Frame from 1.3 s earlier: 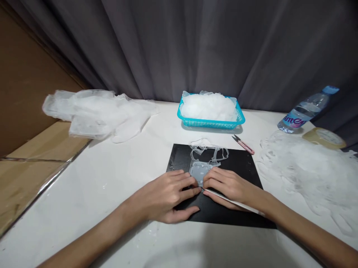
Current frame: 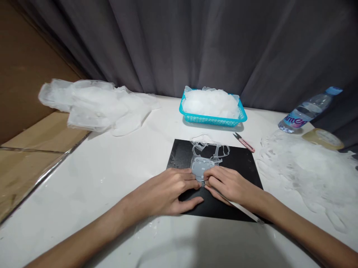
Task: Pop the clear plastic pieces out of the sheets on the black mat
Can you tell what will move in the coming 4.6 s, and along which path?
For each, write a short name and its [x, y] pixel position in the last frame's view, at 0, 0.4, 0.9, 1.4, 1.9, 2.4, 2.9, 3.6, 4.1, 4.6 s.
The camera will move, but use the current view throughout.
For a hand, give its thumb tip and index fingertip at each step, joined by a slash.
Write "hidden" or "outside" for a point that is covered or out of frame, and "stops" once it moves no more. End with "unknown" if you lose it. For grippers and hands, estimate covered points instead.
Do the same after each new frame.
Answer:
white craft knife: [235, 204] [231, 202] [229, 203] [237, 190] [259, 152] [249, 162] [226, 157] stops
clear plastic piece: [201, 168] [200, 168] [203, 163] [200, 162] [210, 152] [189, 161] [187, 172] [189, 172] [189, 170] [189, 173]
stringy clear plastic sheet frame: [209, 151] [209, 150] [208, 149] [209, 152] [207, 156] [212, 164] [212, 164] [212, 155] stops
left hand: [201, 200]/[199, 194] [198, 193]/[197, 197] [205, 172]/[202, 181] [192, 180]/[184, 185] [197, 173]/[181, 167] [203, 167]/[197, 164] [201, 166]/[192, 165] [202, 177]/[196, 164] [201, 175]/[197, 162] [200, 179]/[194, 166]
right hand: [210, 186]/[209, 188] [206, 185]/[203, 180] [207, 179]/[203, 176] [216, 158]/[213, 158] [222, 152]/[220, 155] [227, 148]/[222, 150] [202, 175]/[195, 167] [201, 182]/[206, 182] stops

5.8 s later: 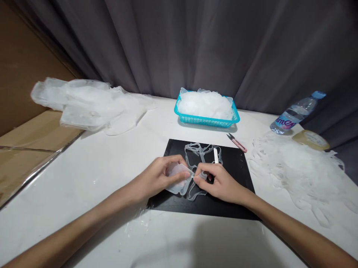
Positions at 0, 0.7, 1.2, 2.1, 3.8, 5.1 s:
clear plastic piece: [178, 179] [176, 170] [187, 179] [191, 183] hidden hidden
stringy clear plastic sheet frame: [201, 160] [198, 156] [198, 156] [198, 156] [201, 163] [196, 172]
left hand: [191, 174]/[186, 176] [183, 165]/[181, 166] [191, 172]/[189, 176] [190, 174]/[191, 180] [199, 183]/[201, 178] [186, 180]/[198, 171]
right hand: [195, 180]/[199, 184] [193, 177]/[193, 172] [199, 174]/[197, 177] [204, 178]/[198, 177] unknown

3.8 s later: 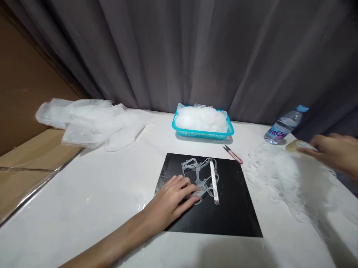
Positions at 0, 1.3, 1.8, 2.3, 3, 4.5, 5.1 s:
stringy clear plastic sheet frame: [200, 177] [194, 188] hidden hidden hidden hidden hidden
clear molded plastic sheet: hidden hidden hidden hidden [128, 144] [189, 193] [190, 206]
left hand: [198, 198]/[200, 193] [185, 196]/[197, 187] [133, 146]/[135, 143] [101, 140]/[93, 131] [110, 135]/[116, 132] [168, 168]/[165, 159] [190, 180]/[196, 177]

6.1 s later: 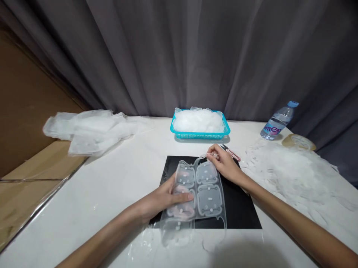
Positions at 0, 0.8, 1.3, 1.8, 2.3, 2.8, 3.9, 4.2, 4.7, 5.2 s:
white craft knife: [232, 180] [232, 180] [232, 180] [232, 180] [226, 169] [228, 166] [233, 184] [226, 191] [225, 192] [228, 200]
clear molded plastic sheet: [194, 199] [188, 199] [184, 198] [186, 199] [187, 199] [190, 199] [188, 207] [189, 207] [189, 208] [187, 212]
clear plastic piece: [206, 173] [204, 174] [199, 174] [200, 174] [202, 173] [203, 174] [200, 181] stops
left hand: [194, 194]/[191, 175] [187, 180]/[179, 169] [185, 180]/[178, 170] [177, 191]/[175, 165] [181, 188]/[180, 164] [184, 192]/[183, 176] [204, 197]/[203, 171] [203, 195]/[202, 171] [203, 195]/[201, 177] [204, 200]/[201, 179]

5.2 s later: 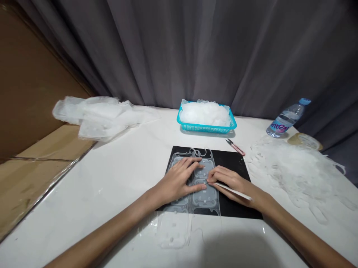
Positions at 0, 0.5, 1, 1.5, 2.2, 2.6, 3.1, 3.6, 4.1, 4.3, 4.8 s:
white craft knife: [229, 190] [227, 197] [248, 133] [238, 155] [226, 165] [225, 169] [239, 159] [238, 179] [244, 185] [248, 188] [252, 197]
clear molded plastic sheet: [190, 197] [192, 196] [189, 192] [189, 196] [190, 197] [190, 197] [194, 190] [196, 195] stops
clear plastic piece: [204, 169] [205, 168] [225, 129] [202, 164] [193, 165] [192, 174] [173, 158] [195, 169] [198, 174] [203, 177] [205, 180]
left hand: [207, 187]/[205, 169] [208, 188]/[204, 156] [206, 186]/[202, 152] [208, 175]/[200, 144] [200, 160]/[192, 162] [202, 166]/[199, 169] [186, 152]/[182, 157] [197, 163]/[194, 164] [198, 168]/[196, 168] [199, 170]/[197, 171] [200, 174]/[200, 174]
right hand: [214, 185]/[211, 187] [209, 183]/[202, 175] [236, 129]/[229, 131] [213, 160]/[205, 161] [202, 165]/[202, 167] [202, 169]/[205, 171] [217, 156]/[221, 160] [205, 174]/[205, 171] [208, 171]/[208, 173] [210, 171]/[209, 173] [210, 176]/[208, 177]

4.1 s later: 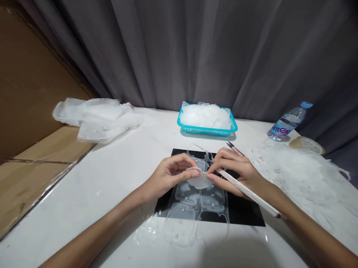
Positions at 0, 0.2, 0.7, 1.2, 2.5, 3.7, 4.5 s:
white craft knife: [248, 192] [252, 195] [257, 207] [239, 175] [242, 185] [255, 181] [243, 197]
clear molded plastic sheet: [196, 202] [196, 202] [196, 202] [196, 202] [196, 202] [201, 186] [202, 183]
clear plastic piece: [199, 179] [204, 182] [206, 185] [201, 171] [181, 97] hidden hidden
left hand: [199, 172]/[197, 172] [200, 175]/[198, 175] [201, 179]/[201, 179] [196, 159]/[192, 165] [180, 101]/[181, 98] [205, 186]/[201, 154] [208, 193]/[218, 190]
right hand: [210, 176]/[209, 178] [211, 177]/[210, 178] [212, 182]/[209, 182] [218, 158]/[214, 158] [229, 164]/[224, 165] [235, 168]/[228, 164] [221, 197]/[217, 196]

